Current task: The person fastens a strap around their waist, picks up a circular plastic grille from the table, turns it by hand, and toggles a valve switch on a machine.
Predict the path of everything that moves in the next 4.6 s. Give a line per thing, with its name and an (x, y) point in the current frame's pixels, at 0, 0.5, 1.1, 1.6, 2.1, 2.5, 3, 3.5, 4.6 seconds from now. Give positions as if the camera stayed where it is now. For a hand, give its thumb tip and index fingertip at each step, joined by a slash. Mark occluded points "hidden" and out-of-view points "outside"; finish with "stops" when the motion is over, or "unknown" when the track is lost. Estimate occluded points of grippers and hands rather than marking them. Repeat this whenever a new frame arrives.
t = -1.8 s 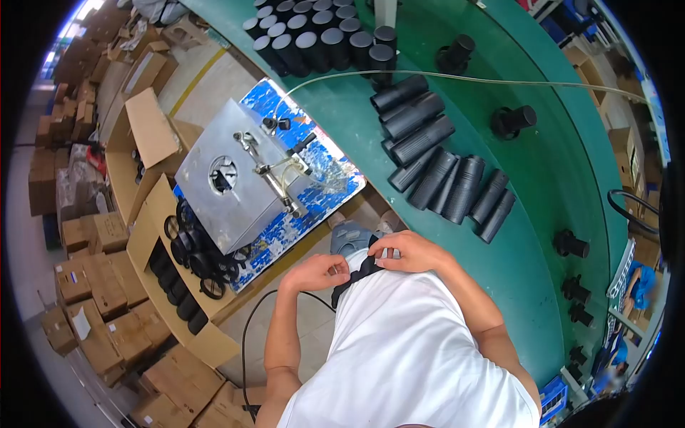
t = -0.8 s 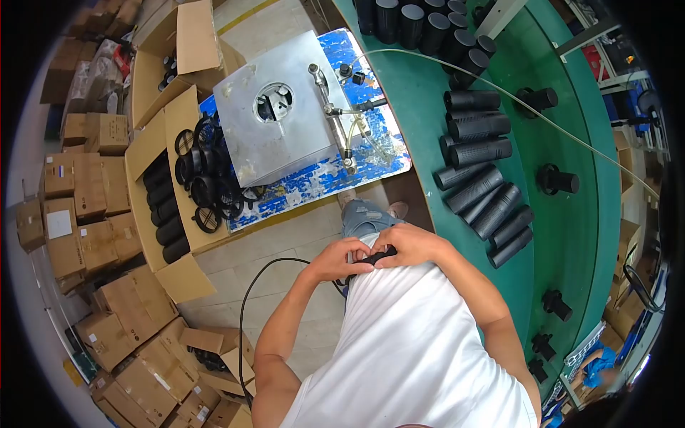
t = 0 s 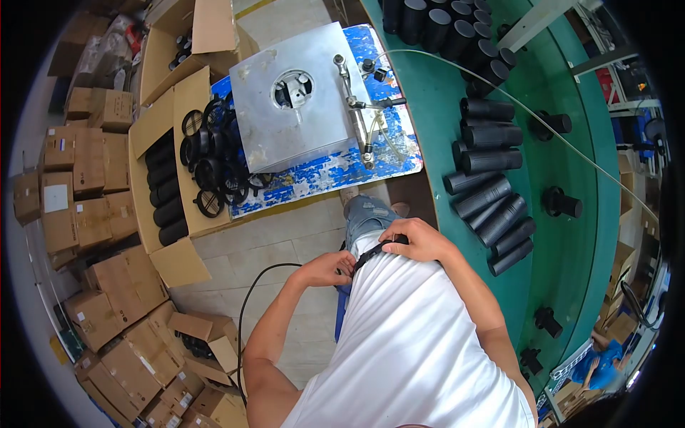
left hand: (352, 280)/(353, 268) (344, 277)/(344, 267) (359, 265)/(354, 249) (342, 254)/(342, 250) (325, 236)/(329, 231) (319, 237)/(319, 234) (310, 247)/(309, 246) (329, 248)/(330, 248) (371, 258)/(372, 244)
right hand: (387, 251)/(384, 241) (382, 258)/(378, 244) (360, 249)/(362, 244) (362, 239)/(367, 236) (350, 263)/(349, 244) (352, 255)/(357, 239) (358, 263)/(366, 247) (363, 260)/(370, 240) (373, 253)/(377, 240)

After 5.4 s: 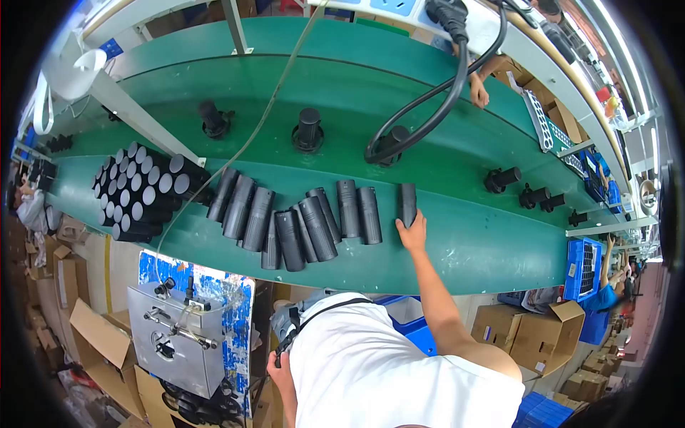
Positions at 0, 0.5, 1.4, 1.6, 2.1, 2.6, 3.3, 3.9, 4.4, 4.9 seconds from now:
black plastic tube: (408, 203) (388, 214) stops
left hand: (284, 352)/(283, 354) (288, 354)/(288, 356) (286, 358)/(283, 361) (281, 352)/(273, 350) (270, 351)/(263, 346) (271, 353)/(266, 347) (260, 348)/(267, 355) (251, 350)/(258, 361) (274, 353)/(261, 343) (280, 354)/(265, 344)
right hand: (398, 220)/(419, 208) (399, 217)/(400, 216) (284, 351)/(272, 337) (282, 354)/(267, 342) (280, 352)/(270, 338) (286, 350)/(275, 338) (278, 345)/(266, 337) (271, 346)/(261, 337) (275, 346)/(263, 338) (276, 349)/(265, 342)

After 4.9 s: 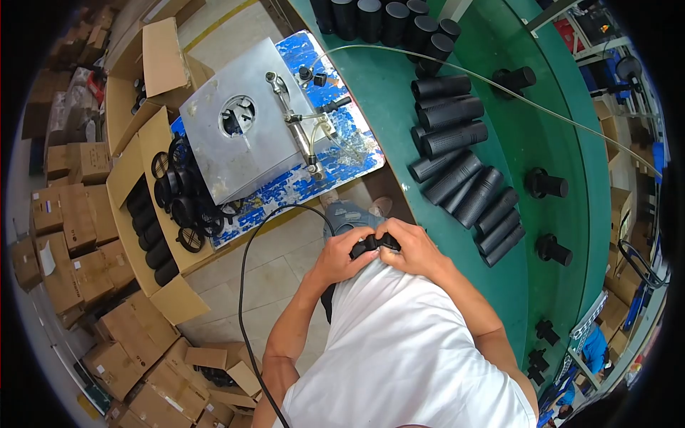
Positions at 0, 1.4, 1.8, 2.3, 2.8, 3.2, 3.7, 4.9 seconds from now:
left hand: (375, 254)/(372, 232) (345, 234)/(336, 252) (350, 236)/(348, 238) (366, 245)/(369, 238) (363, 218)/(363, 213) (391, 210)/(391, 202) (346, 217)/(342, 211) (338, 243)/(342, 240)
right hand: (384, 249)/(383, 234) (381, 255)/(377, 237) (379, 257)/(380, 242) (380, 259)/(382, 239) (365, 261)/(365, 236) (369, 249)/(375, 231) (368, 246)/(373, 228) (378, 253)/(374, 244)

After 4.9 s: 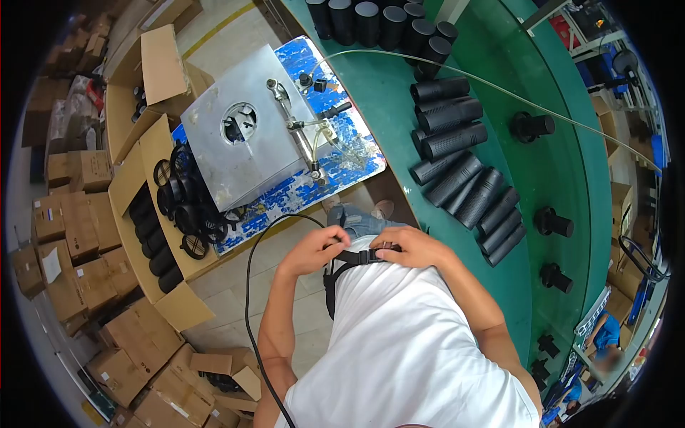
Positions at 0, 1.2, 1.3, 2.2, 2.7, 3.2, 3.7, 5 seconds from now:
left hand: (343, 247)/(346, 244) (251, 198)/(251, 190) (226, 189)/(225, 181) unknown
right hand: (382, 256)/(378, 247) (331, 218)/(332, 210) (322, 217)/(324, 209) (187, 252)/(181, 237) unknown

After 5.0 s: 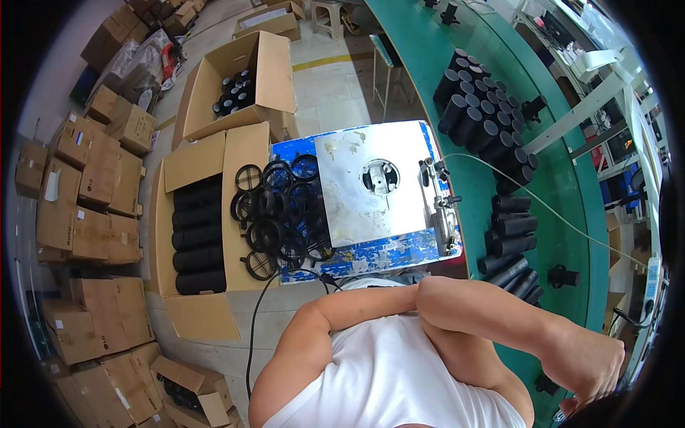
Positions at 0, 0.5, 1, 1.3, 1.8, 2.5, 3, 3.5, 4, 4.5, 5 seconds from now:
black circular plastic grille: (264, 235) (264, 235) (264, 235) (264, 235) (265, 233) (264, 232) (263, 231) (258, 231) (281, 233) (309, 232) (337, 230)
left hand: (471, 317)/(461, 323) (421, 250)/(411, 261) (262, 203)/(266, 207) (252, 217)/(250, 213) (266, 238)/(261, 234) (270, 240)/(264, 230) (266, 236)/(260, 228) (259, 238)/(255, 230) (275, 240)/(281, 223) (304, 239)/(313, 221) (334, 235)/(343, 219)
right hand: (455, 399)/(453, 403) (601, 373)/(592, 377) (478, 242)/(473, 254) (473, 247)/(470, 248) (468, 245)/(465, 246) (469, 246)/(466, 246) (467, 248)/(464, 248) (467, 249)/(464, 250) (468, 247)/(465, 248) (467, 251)/(464, 251) (479, 254)/(477, 253)

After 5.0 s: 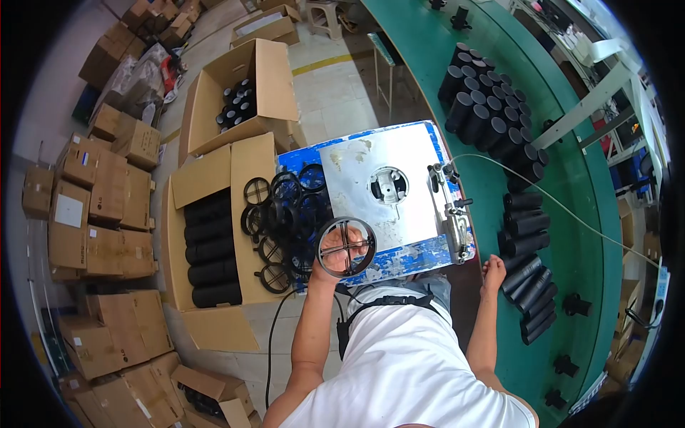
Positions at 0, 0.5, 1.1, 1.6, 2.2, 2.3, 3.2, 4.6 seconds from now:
black circular plastic grille: (347, 247) (399, 270) (424, 248) (435, 250) (421, 236) (415, 236) (415, 244) (413, 245)
left hand: (343, 256)/(352, 238) (389, 276)/(407, 260) (402, 253)/(410, 230) (429, 253)/(431, 233) (403, 247)/(414, 206) (376, 234)/(412, 200) (396, 256)/(412, 209) (385, 235)/(410, 213)
right hand: (492, 256)/(490, 255) (445, 267)/(452, 244) (429, 249)/(439, 232) (436, 256)/(442, 238) (416, 274)/(428, 244) (417, 280)/(428, 250) (423, 287)/(424, 268) (409, 288)/(421, 287)

